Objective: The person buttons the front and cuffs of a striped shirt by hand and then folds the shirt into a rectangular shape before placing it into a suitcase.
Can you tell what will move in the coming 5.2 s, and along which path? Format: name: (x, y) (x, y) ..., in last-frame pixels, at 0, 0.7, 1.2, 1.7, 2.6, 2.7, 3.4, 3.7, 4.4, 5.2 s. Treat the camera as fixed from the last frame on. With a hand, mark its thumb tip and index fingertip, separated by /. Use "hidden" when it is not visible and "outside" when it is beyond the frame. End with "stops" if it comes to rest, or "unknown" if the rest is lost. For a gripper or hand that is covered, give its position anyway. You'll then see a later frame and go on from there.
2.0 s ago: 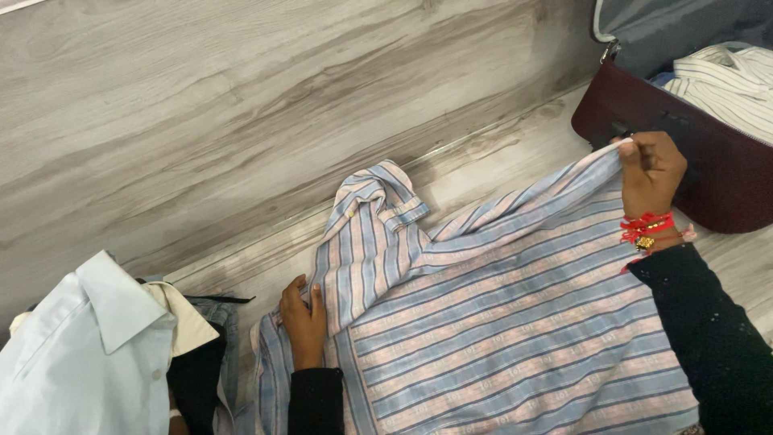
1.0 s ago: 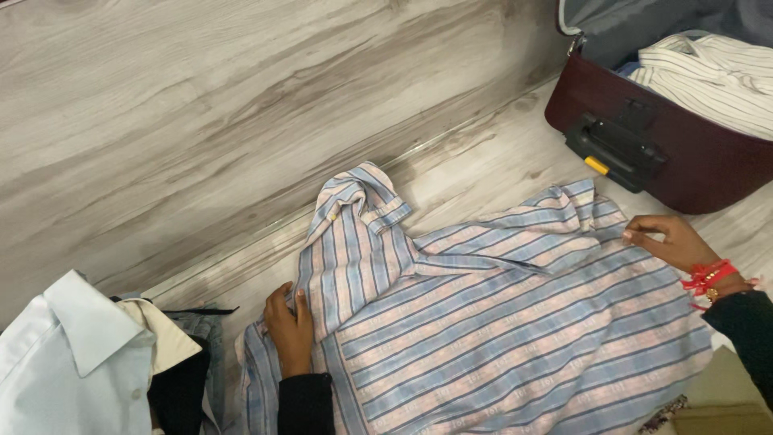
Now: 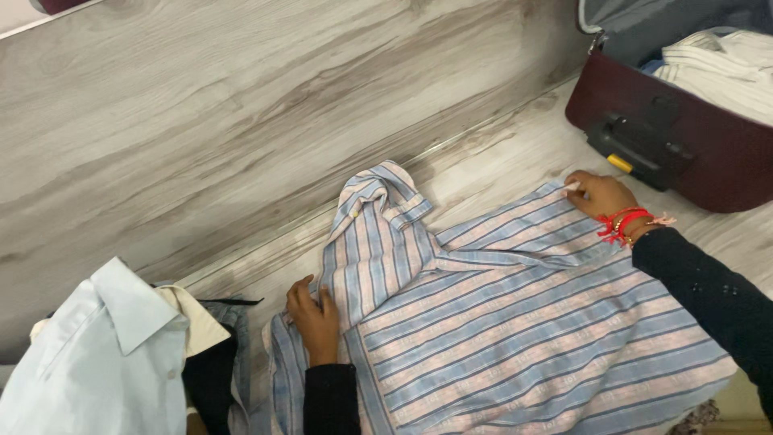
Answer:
blue and pink striped shirt: (501, 326) (476, 335) (488, 358) (500, 353) (492, 339) (491, 333) (453, 269) (452, 261) (457, 274) (464, 268)
left hand: (326, 288)/(313, 277) (319, 288)/(302, 278) (278, 285)/(301, 279) (347, 297)/(359, 299) (347, 292)/(343, 281) (371, 314)/(369, 292) (350, 247)/(349, 224) (367, 297)/(361, 289) outside (270, 305)/(255, 312)
right hand: (563, 194)/(566, 183) (414, 172)/(411, 166) unknown

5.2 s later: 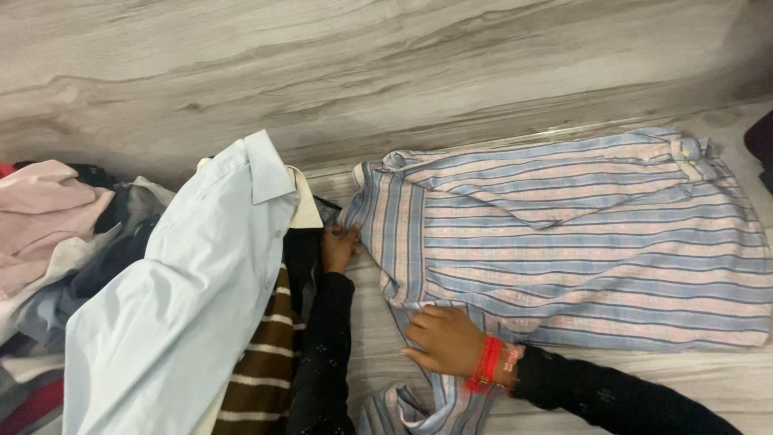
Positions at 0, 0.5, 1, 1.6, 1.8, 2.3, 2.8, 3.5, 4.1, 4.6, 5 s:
blue and pink striped shirt: (550, 248) (535, 248) (525, 232) (539, 241) (542, 245) (542, 247) (539, 228) stops
left hand: (356, 223)/(341, 226) (340, 204)/(345, 204) (424, 260)/(421, 225) (439, 305)/(440, 269) (414, 342)/(420, 305) (380, 353)/(384, 344) (386, 225)/(389, 223) (500, 325)/(501, 282) (493, 273)/(490, 290) (478, 222)/(480, 212) (425, 270)/(421, 236)
right hand: (413, 354)/(422, 339) (402, 341)/(408, 335) (520, 309)/(518, 268) (636, 347)/(635, 298) (656, 355)/(651, 305) (741, 366)/(723, 342) (724, 233)/(716, 225) (659, 277)/(665, 240) (514, 364)/(512, 357) (505, 350)/(520, 305) (536, 312)/(538, 255)

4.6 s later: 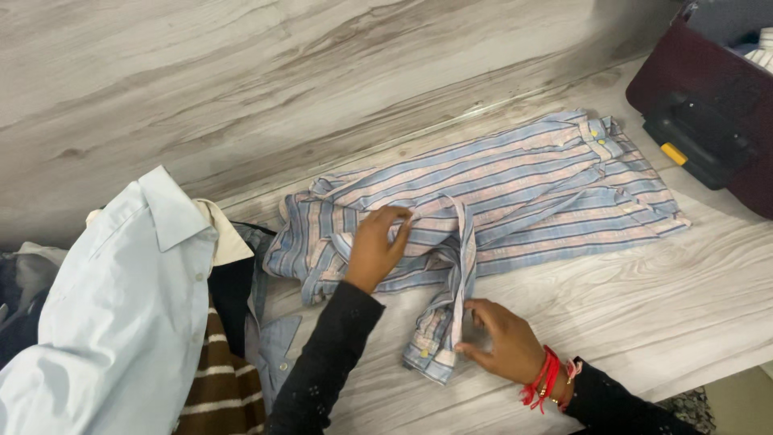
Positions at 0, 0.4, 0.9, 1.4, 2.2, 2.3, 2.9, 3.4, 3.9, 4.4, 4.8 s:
blue and pink striped shirt: (471, 211) (474, 216) (476, 210) (479, 215) (459, 215) (459, 214) (482, 232) (490, 239) (507, 261) (478, 255) (451, 254)
left hand: (411, 225)/(411, 214) (368, 281)/(357, 248) (357, 264)/(341, 241) (330, 271)/(330, 265) (409, 289)/(397, 251) (408, 298)/(397, 256) (372, 266)/(381, 262) (541, 307)/(543, 280) (657, 347)/(659, 323) (517, 312)/(494, 283) (414, 331)/(385, 307)
right hand: (458, 346)/(465, 298) (481, 301)/(474, 245) (627, 83)/(595, 70) (614, 152)/(605, 143) (616, 234)/(600, 224) (620, 237)/(608, 227) (636, 302)/(619, 286) (688, 188)/(688, 170) (662, 254)/(662, 241) (642, 174)/(608, 173) (505, 229)/(493, 202)

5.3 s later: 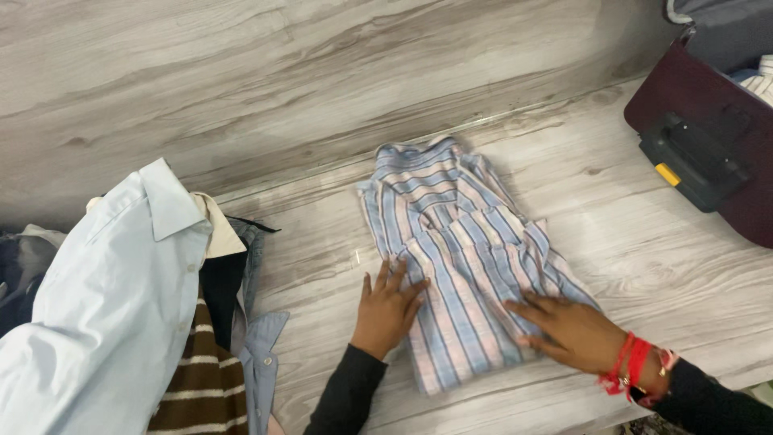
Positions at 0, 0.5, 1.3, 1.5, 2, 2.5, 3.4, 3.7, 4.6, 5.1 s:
blue and pink striped shirt: (469, 263) (466, 263) (482, 252) (479, 254) (487, 259) (455, 246) (486, 256) (486, 256) (505, 241) (670, 206)
maroon suitcase: (713, 130) (713, 130) (713, 130) (713, 130) (713, 130) (713, 130) outside outside outside outside
left hand: (424, 300)/(423, 279) (415, 376)/(427, 352) (391, 207)/(379, 176) (411, 243)/(390, 219) (371, 240)/(383, 230) (341, 232)/(365, 225) (439, 265)/(422, 233) (452, 265)/(433, 234) (438, 255)/(411, 237) (507, 203)/(498, 172)
right hand: (524, 339)/(506, 295) (562, 352)/(546, 325) (528, 183)/(524, 161) (453, 270)/(455, 247) (387, 288)/(408, 230) (444, 222)/(445, 194) outside outside (560, 236)/(586, 209) (728, 228)/(729, 185)

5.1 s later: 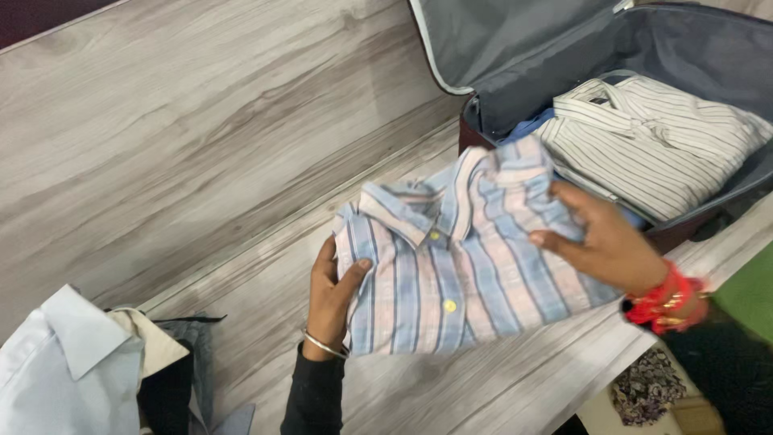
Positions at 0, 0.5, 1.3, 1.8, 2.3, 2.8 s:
blue and pink striped shirt: (465, 254) (727, 95) (668, 120) (668, 120) (668, 120) hidden
maroon suitcase: (628, 127) (628, 127) (707, 135) (675, 103) (613, 117) hidden
left hand: (368, 263)/(360, 232) (616, 126)/(544, 95) (557, 280)/(561, 196) (575, 231)/(589, 152) (478, 260)/(475, 207) (304, 391)/(271, 359)

